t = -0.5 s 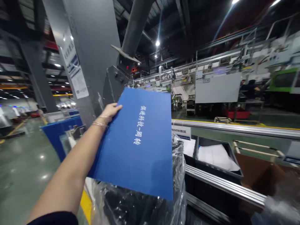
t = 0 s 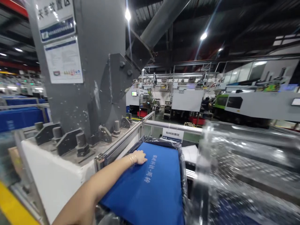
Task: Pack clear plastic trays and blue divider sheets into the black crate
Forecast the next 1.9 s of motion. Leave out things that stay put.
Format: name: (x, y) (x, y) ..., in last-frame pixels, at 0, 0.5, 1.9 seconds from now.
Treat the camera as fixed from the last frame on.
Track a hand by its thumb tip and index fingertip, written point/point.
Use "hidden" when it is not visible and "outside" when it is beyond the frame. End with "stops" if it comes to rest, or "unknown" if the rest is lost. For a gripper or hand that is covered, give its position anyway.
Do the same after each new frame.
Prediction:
clear plastic tray: hidden (152, 189) (148, 179)
left hand: (146, 160)/(145, 157) (120, 180)/(127, 160) (147, 161)/(145, 147)

